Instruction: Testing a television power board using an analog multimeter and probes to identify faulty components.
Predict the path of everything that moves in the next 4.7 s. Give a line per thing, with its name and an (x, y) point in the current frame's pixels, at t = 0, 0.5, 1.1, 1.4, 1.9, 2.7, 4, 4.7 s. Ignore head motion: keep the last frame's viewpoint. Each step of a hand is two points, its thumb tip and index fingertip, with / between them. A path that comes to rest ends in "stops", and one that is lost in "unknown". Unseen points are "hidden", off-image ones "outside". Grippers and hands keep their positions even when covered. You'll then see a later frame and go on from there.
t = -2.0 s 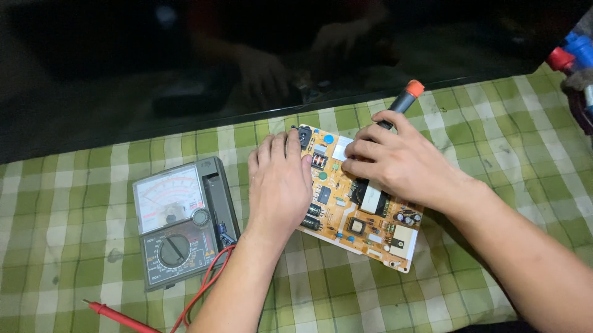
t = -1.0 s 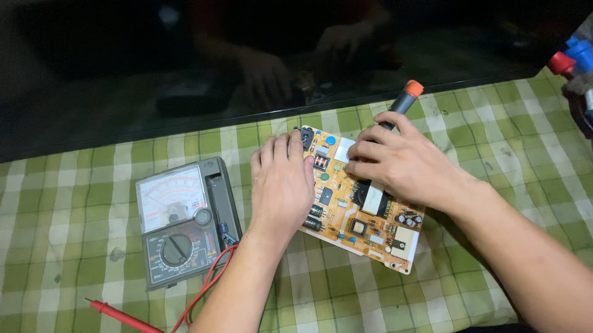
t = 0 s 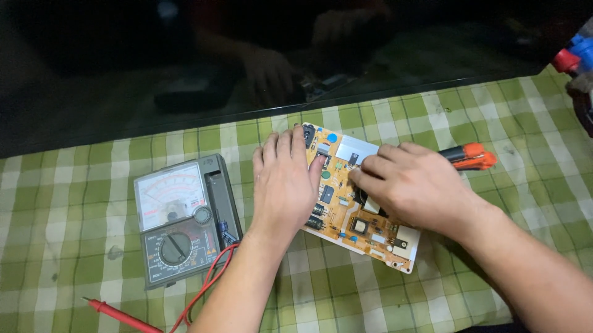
orange and black utility knife: (443, 155) (445, 153) (440, 157) (440, 157) (443, 158) (477, 148) (525, 176) (522, 180)
left hand: (323, 156)/(298, 128) (321, 156)/(299, 128) (322, 156)/(299, 127) (322, 156)/(298, 127) (322, 156)/(298, 127) (322, 157)/(299, 128) (333, 176)/(324, 130) (336, 174)/(327, 132)
right hand: (365, 187)/(358, 176) (364, 186)/(358, 175) (360, 188)/(357, 179) (357, 191)/(355, 181) (359, 189)/(359, 179) (371, 164)/(374, 160) (422, 163)/(414, 157) (419, 164)/(427, 169)

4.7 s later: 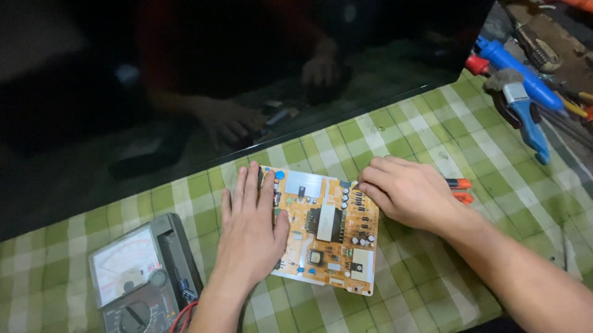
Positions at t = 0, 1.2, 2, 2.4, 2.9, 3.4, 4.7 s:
orange and black utility knife: (450, 183) (449, 178) (452, 174) (452, 176) (461, 172) (450, 173) (465, 166)
right hand: (360, 184)/(370, 186) (362, 183)/(369, 182) (360, 183)/(366, 180) (360, 182)/(366, 179) (368, 179)/(371, 175) (371, 194)/(374, 195) (376, 185)/(381, 193)

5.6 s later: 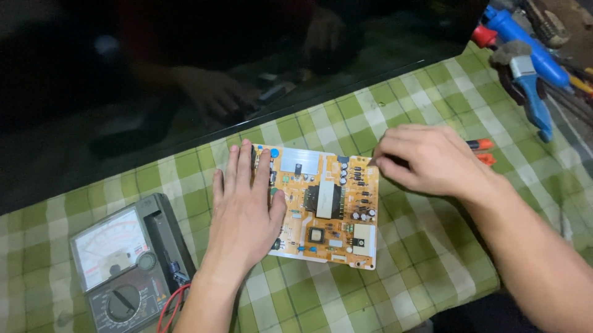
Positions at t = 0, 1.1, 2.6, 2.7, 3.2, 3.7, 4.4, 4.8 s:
orange and black utility knife: (471, 144) (462, 154) (474, 162) (475, 165) (481, 159) (477, 161) (485, 163) (475, 162)
right hand: (379, 162)/(382, 167) (382, 184)/(379, 186) (383, 192)/(383, 193) (383, 189)/(385, 190) (385, 183)/(392, 186) (384, 192)/(379, 194) (384, 185)/(381, 190) (382, 180)/(385, 180)

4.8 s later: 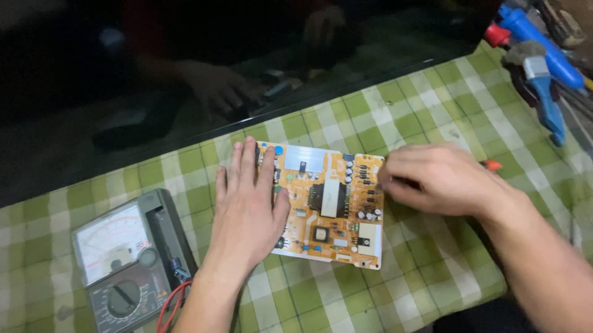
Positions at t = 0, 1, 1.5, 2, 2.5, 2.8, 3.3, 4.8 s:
orange and black utility knife: (484, 164) (464, 158) (464, 159) (463, 159) (503, 154) (524, 151) (519, 142) (508, 156)
left hand: (283, 190)/(269, 147) (283, 190)/(266, 149) (282, 191)/(266, 148) (282, 190)/(266, 147) (282, 190)/(265, 149) (312, 214)/(304, 162) outside unknown
right hand: (387, 180)/(389, 180) (365, 163)/(370, 159) (367, 160)/(374, 159) (367, 161)/(373, 161) (468, 96)/(468, 100) (445, 101)/(458, 97) (450, 94)/(460, 92) outside

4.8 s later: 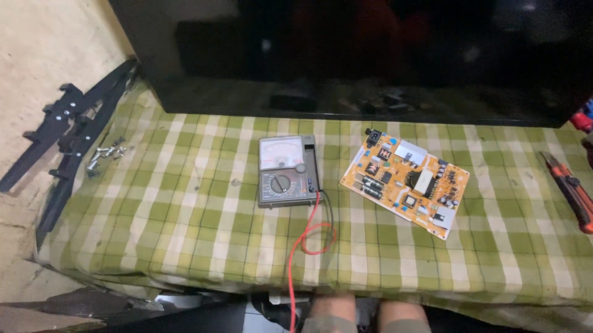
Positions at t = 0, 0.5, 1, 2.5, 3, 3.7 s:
red multimeter probe: hidden hidden (202, 264) (395, 165) (401, 163) (438, 159)
black multimeter probe: hidden hidden hidden (424, 189) (449, 175) (454, 180)
right hand: (313, 318)/(310, 309) (560, 223)/(554, 211) (573, 178)/(558, 176) (410, 190)/(407, 194) (432, 169)/(428, 170) (434, 180)/(438, 190)

